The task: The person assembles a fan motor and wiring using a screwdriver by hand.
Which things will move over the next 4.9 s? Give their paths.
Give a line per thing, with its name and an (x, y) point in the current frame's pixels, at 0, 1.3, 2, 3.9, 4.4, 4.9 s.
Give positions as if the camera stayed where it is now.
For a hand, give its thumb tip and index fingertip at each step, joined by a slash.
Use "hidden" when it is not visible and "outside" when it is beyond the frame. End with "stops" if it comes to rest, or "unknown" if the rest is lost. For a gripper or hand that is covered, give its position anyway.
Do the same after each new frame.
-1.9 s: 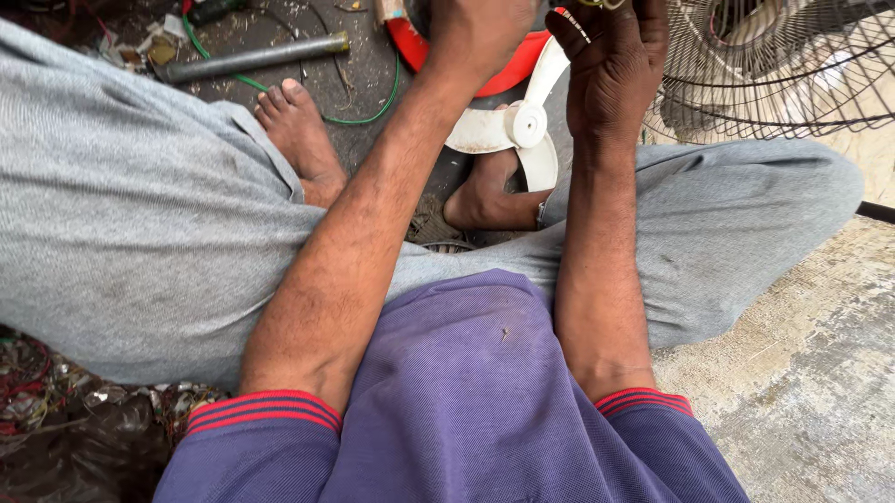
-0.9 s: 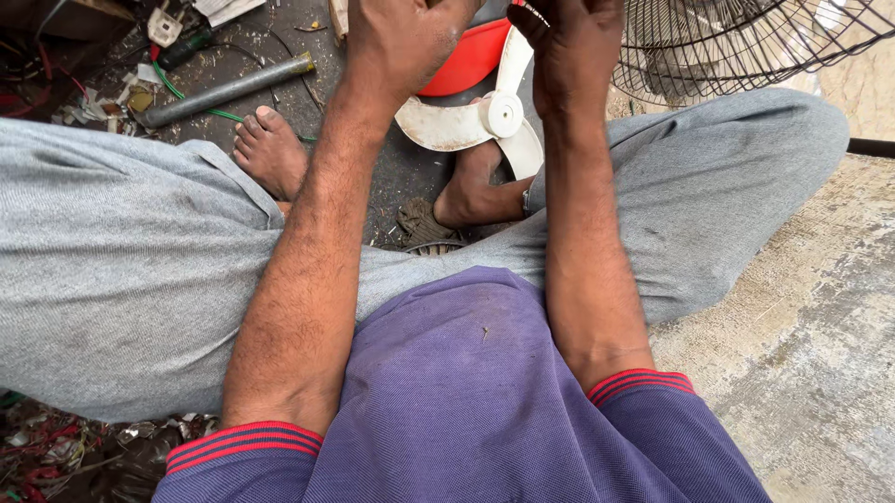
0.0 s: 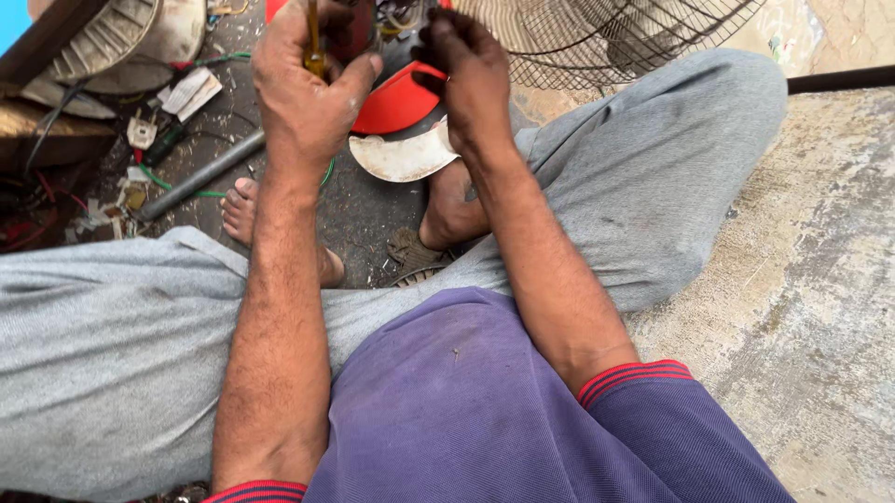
fan motor with wires: (392, 17) (392, 22) (369, 27) hidden hidden hidden
left hand: (368, 55)/(345, 18) (377, 35)/(356, 27) (368, 41)/(357, 20) unknown
right hand: (444, 17)/(433, 9) (414, 15)/(407, 13) (400, 20)/(388, 12) (385, 50)/(381, 62) unknown

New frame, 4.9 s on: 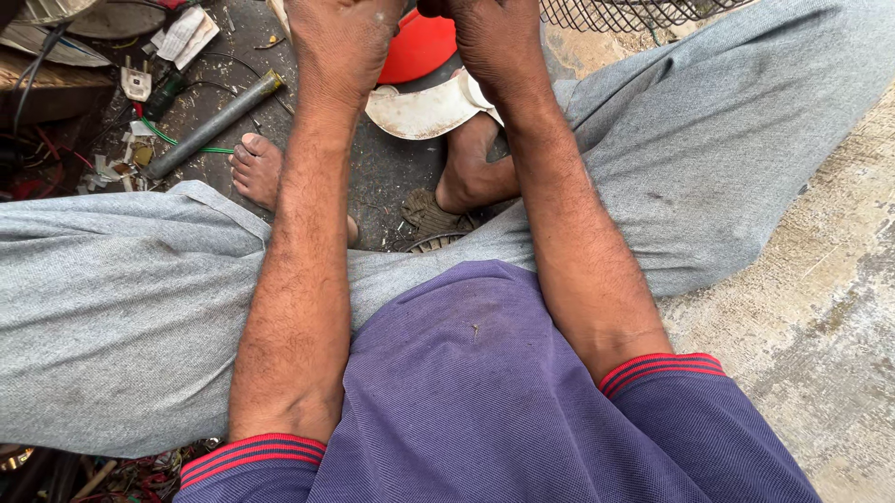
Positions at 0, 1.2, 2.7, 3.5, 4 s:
yellow-handled screwdriver: hidden (368, 5) (359, 6) (366, 23) (375, 37)
left hand: outside/(386, 7) outside/(402, 7) outside outside outside

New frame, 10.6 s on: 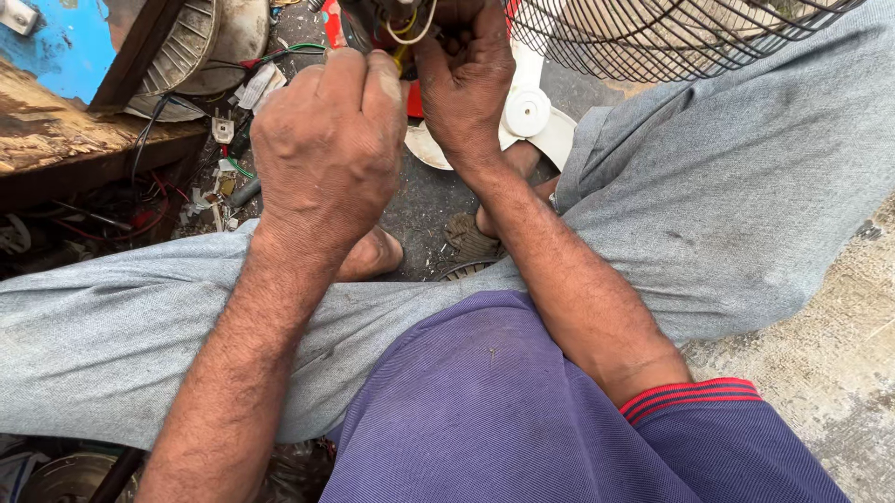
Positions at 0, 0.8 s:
left hand: (373, 82)/(367, 66) (396, 78)/(368, 66)

